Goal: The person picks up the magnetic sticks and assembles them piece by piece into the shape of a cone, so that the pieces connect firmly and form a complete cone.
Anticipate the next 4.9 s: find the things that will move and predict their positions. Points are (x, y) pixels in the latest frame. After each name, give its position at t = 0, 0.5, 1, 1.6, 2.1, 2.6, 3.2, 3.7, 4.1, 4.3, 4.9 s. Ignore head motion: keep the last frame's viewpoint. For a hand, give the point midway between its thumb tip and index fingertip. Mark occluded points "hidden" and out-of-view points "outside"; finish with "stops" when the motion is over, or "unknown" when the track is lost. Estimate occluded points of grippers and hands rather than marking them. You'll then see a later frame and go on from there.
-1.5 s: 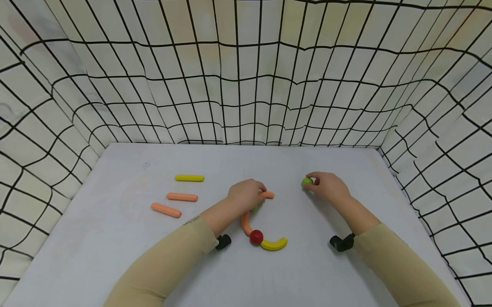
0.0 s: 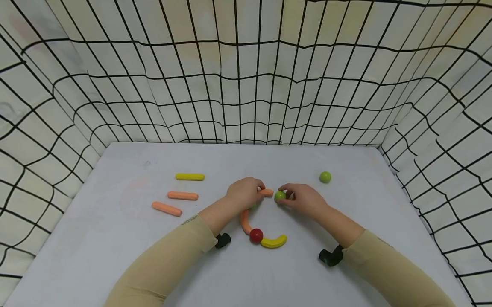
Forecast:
green magnetic ball: (281, 197) (278, 196) (276, 193) (274, 191) (274, 192) (274, 192) (274, 192) (274, 192) (272, 194) stops
right hand: (269, 197) (266, 196) (265, 193) (263, 191) (271, 194) (273, 217) (272, 237) (272, 241) (274, 234) (274, 229) (276, 214)

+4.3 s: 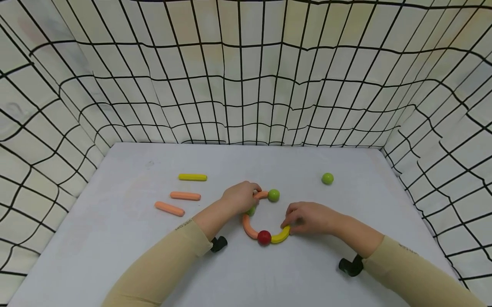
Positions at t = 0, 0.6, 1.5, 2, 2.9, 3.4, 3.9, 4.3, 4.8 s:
right hand: (277, 230) (278, 215) (277, 223) (278, 217) (276, 208) (277, 209) (277, 207) stops

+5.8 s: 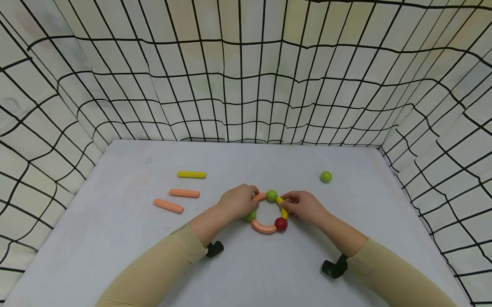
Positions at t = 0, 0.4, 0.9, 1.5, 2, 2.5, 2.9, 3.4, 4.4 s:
left hand: (249, 199) (248, 201) (246, 203) (244, 205) (244, 207) (244, 205) (239, 206) (217, 198) (176, 206)

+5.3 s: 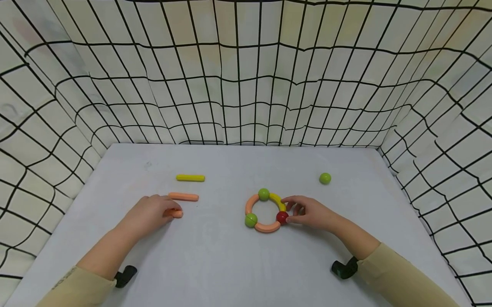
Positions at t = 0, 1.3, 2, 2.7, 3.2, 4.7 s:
straight peach magnetic stick: (169, 211) (196, 204) (225, 193) (252, 182) (260, 181) (266, 184)
left hand: (172, 215) (197, 204) (222, 191) (247, 180) (254, 180) (250, 183)

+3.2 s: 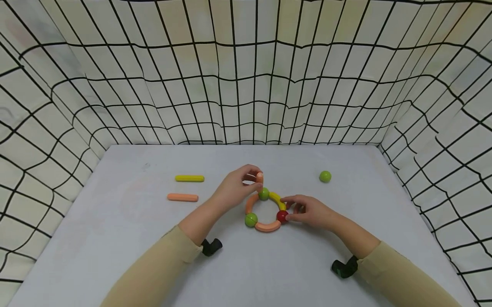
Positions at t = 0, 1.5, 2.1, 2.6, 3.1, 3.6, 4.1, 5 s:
green magnetic ball: (264, 194) (264, 194) (264, 194) (263, 194) (263, 194) (269, 194) (275, 197) (276, 199)
straight peach magnetic stick: (259, 181) (265, 184) (265, 184) (265, 183) (265, 183) (271, 183) (277, 186) (278, 188)
left hand: (253, 180) (249, 183) (237, 204) (241, 215) (242, 218) (240, 211) (238, 202) (239, 201)
right hand: (274, 209) (273, 204) (267, 200) (266, 199) (266, 199) (270, 203) (275, 212) (270, 214)

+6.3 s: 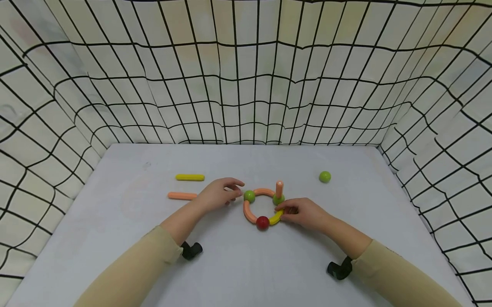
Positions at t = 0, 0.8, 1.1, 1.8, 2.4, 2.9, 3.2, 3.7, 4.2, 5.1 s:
straight peach magnetic stick: (183, 196) (183, 196) (183, 196) (184, 196) (185, 195) (192, 194) (202, 192) (222, 187) (243, 182) (254, 185)
left hand: (234, 189) (193, 190) (188, 192) (186, 196) (186, 197) (193, 194) (204, 190) (222, 185) (239, 181) (249, 181)

